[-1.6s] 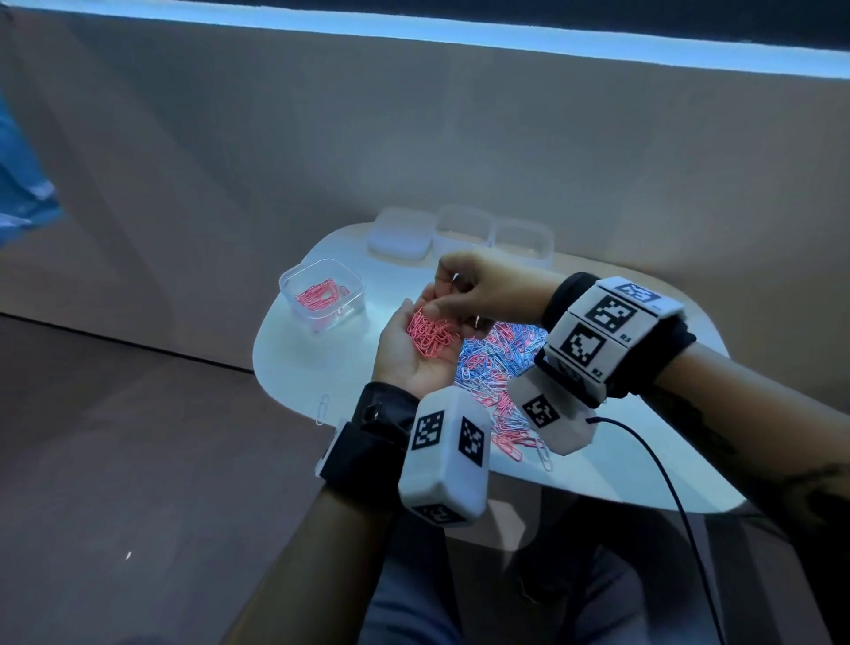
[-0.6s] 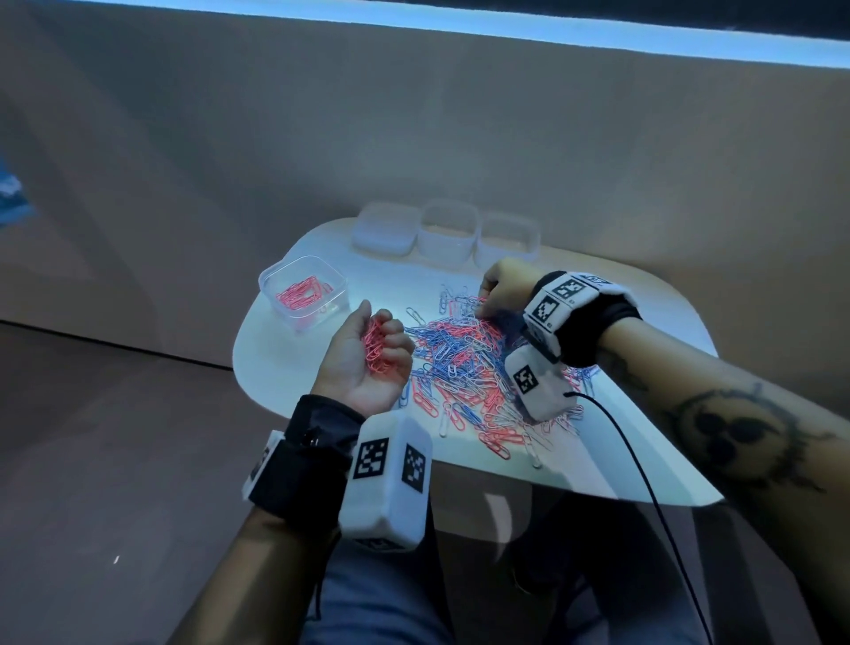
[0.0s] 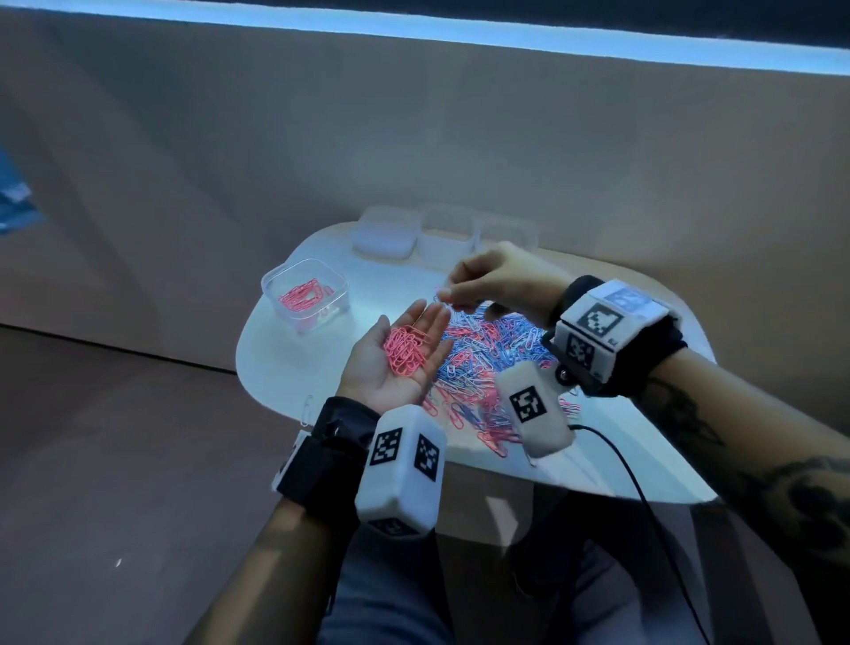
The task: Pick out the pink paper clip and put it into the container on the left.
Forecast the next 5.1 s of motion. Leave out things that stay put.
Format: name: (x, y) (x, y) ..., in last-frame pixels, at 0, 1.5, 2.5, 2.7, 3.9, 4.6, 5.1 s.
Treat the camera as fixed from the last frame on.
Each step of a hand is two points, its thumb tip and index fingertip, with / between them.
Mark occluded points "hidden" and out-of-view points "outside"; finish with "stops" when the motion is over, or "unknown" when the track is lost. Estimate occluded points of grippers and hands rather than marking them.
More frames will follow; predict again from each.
bunch of pink paper clips: (405, 350) (316, 306) hidden hidden hidden hidden hidden
bunch of pink paper clips: hidden hidden hidden hidden (507, 390) (462, 369) (426, 404)
left hand: (387, 313)/(430, 303) (302, 286)/(264, 279) (493, 447)/(487, 397) (507, 444)/(492, 399) (511, 394)/(493, 387) (438, 321)/(501, 326) (481, 417)/(450, 428)
right hand: (437, 299)/(449, 302) (497, 305)/(495, 306) (510, 427)/(514, 391) (530, 417)/(536, 387) (500, 401)/(507, 398) (471, 373)/(464, 365) (494, 403)/(511, 397)

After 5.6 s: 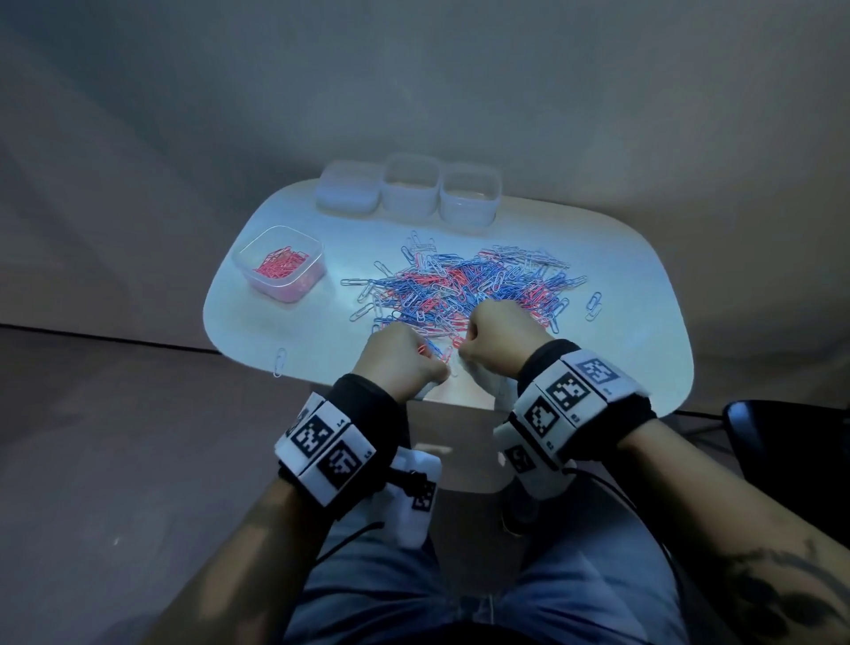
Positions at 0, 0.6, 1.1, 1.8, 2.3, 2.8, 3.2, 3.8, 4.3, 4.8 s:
bunch of pink paper clips: (411, 332) (432, 315) (420, 306) (190, 355) hidden hidden hidden (338, 303) hidden hidden
left hand: (442, 370)/(429, 377) (436, 283)/(442, 298) (407, 267)/(454, 249) (197, 307)/(190, 331) (287, 348)/(290, 384) (400, 277)/(365, 296) (393, 348)/(398, 333) (332, 237)/(362, 281) (342, 284)/(346, 310) (375, 327)/(352, 337)
right hand: (463, 343)/(470, 348) (474, 291)/(487, 301) (422, 298)/(428, 308) (411, 343)/(425, 341) (389, 337)/(413, 351) (451, 319)/(474, 335) (412, 348)/(427, 336) (365, 301)/(380, 306) (393, 341)/(391, 340) (387, 335)/(393, 331)

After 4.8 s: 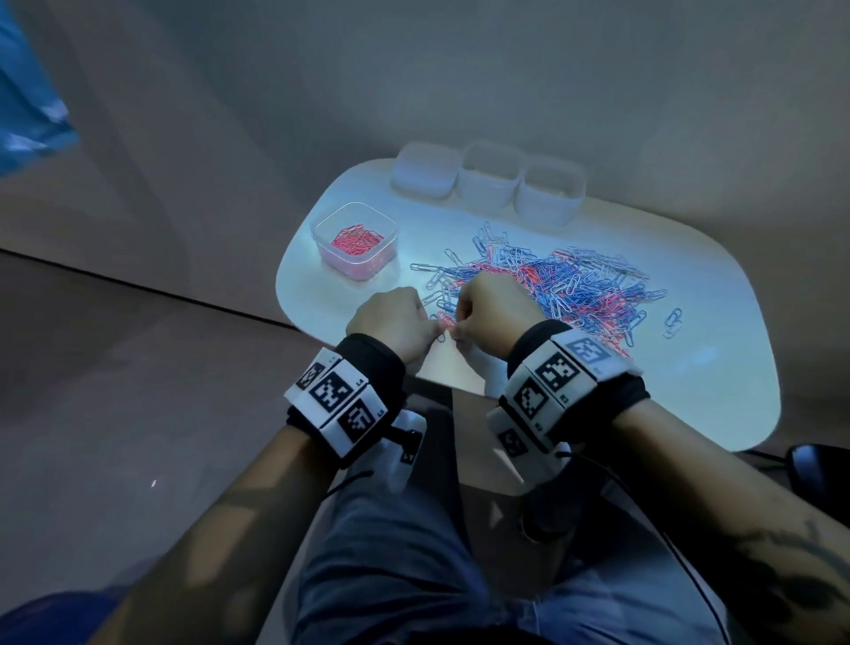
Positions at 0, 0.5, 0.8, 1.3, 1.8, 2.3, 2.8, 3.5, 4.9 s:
left hand: (443, 317)/(422, 324) (446, 328)/(444, 311) (455, 317)/(468, 313) (470, 316)/(468, 315) (450, 304)/(447, 307) (432, 273)/(428, 293) (456, 263)/(445, 284) (467, 265)/(459, 285) (480, 242)/(481, 267)
right hand: (454, 326)/(459, 322) (495, 306)/(488, 314) (499, 305)/(498, 307) (483, 312)/(493, 323) (489, 316)/(497, 326) (490, 315)/(497, 321) (527, 295)/(530, 304) (523, 288)/(534, 278) (488, 261)/(499, 261)

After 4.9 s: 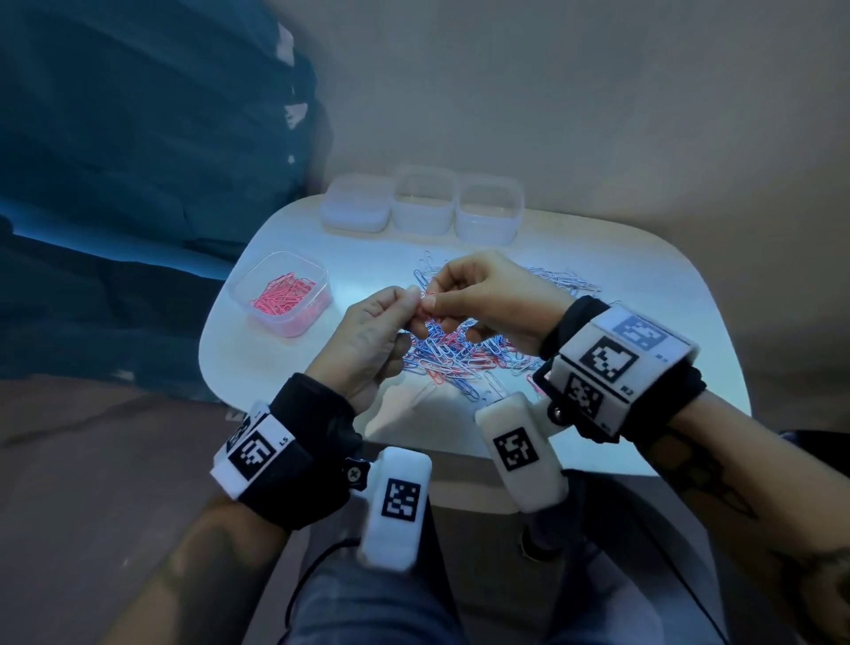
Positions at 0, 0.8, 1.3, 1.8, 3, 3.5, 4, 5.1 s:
bunch of pink paper clips: hidden (382, 349) (379, 344) (385, 339) (410, 333) (377, 359) (437, 335) (409, 346)
left hand: (411, 284)/(414, 313) (390, 287)/(393, 312) (378, 283)/(387, 309) (378, 288)/(397, 305) (403, 277)/(415, 301) (388, 285)/(375, 334) (428, 288)/(473, 285) (404, 301)/(424, 305)
right hand: (421, 304)/(430, 306) (493, 305)/(493, 300) (478, 315)/(473, 293) (488, 295)/(487, 289) (512, 314)/(529, 313) (528, 306)/(527, 306) (460, 319)/(471, 298) (486, 313)/(490, 301)

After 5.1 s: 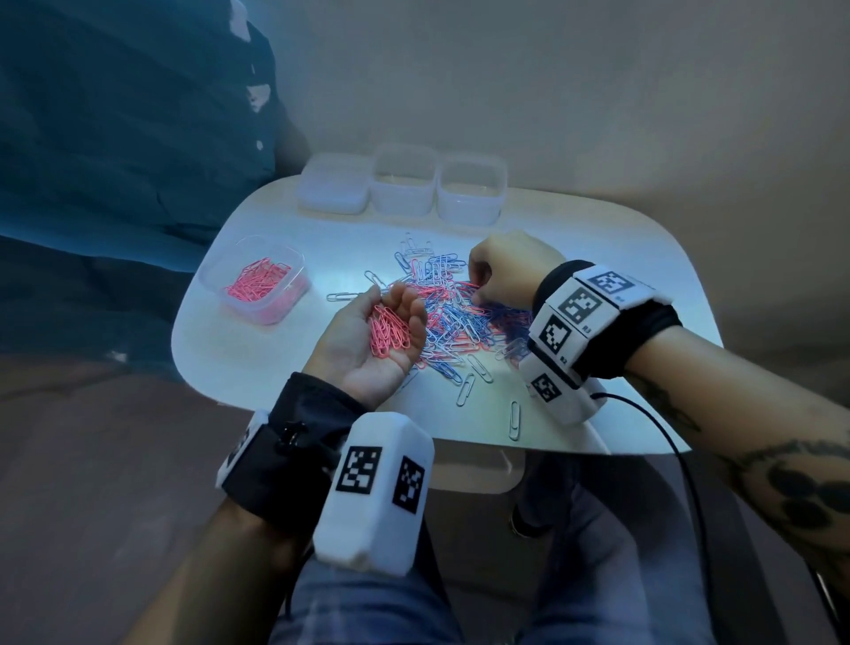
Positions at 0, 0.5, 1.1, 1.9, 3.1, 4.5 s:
bunch of pink paper clips: (388, 330) (392, 329) (406, 315) (434, 312) (384, 306) (407, 318)
left hand: (383, 284)/(402, 288) (385, 281)/(420, 282) (395, 270)/(433, 270) (422, 268)/(455, 269) (368, 264)/(414, 255) (387, 278)/(429, 272)
right hand: (469, 295)/(473, 282) (475, 286)/(484, 284) (496, 300)/(491, 288) (444, 283)/(434, 279) (475, 268)/(490, 265) (440, 288)/(448, 287)

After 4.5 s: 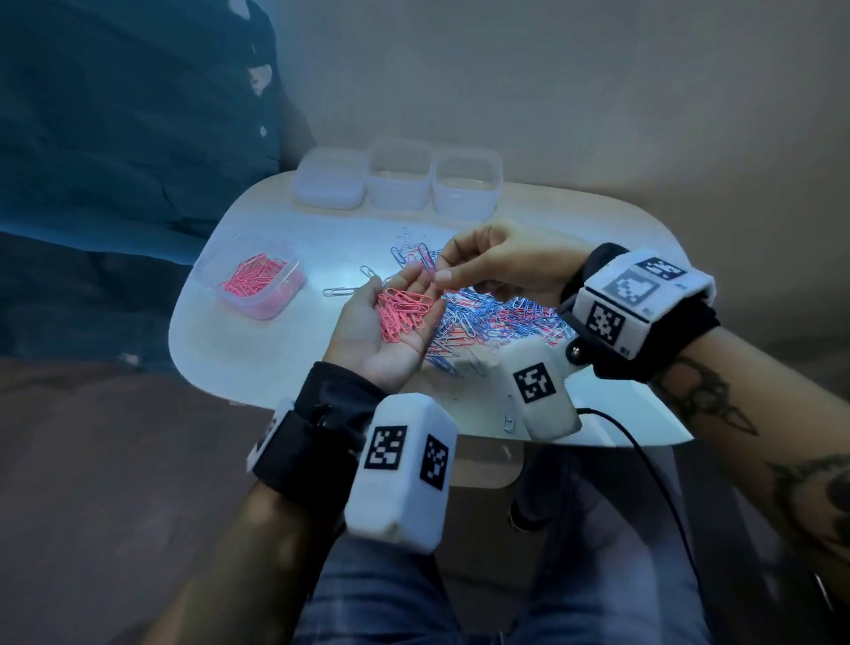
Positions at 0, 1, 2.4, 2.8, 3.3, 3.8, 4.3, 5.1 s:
bunch of pink paper clips: (402, 313) (368, 314) (425, 338) (430, 344) (435, 344) (482, 326) stops
left hand: (383, 273)/(424, 265) (373, 280)/(360, 288) (448, 302)/(432, 313) (452, 311)/(437, 320) (444, 304)/(445, 318) (479, 289)/(502, 288) (471, 283)/(496, 282) (467, 284)/(499, 289)
right hand: (435, 282)/(443, 281) (483, 286)/(495, 283) (527, 356)/(540, 356) (538, 359)/(550, 366) (537, 348)/(556, 359) (495, 319)/(524, 320) (489, 312)/(500, 325) (502, 315)/(484, 320)

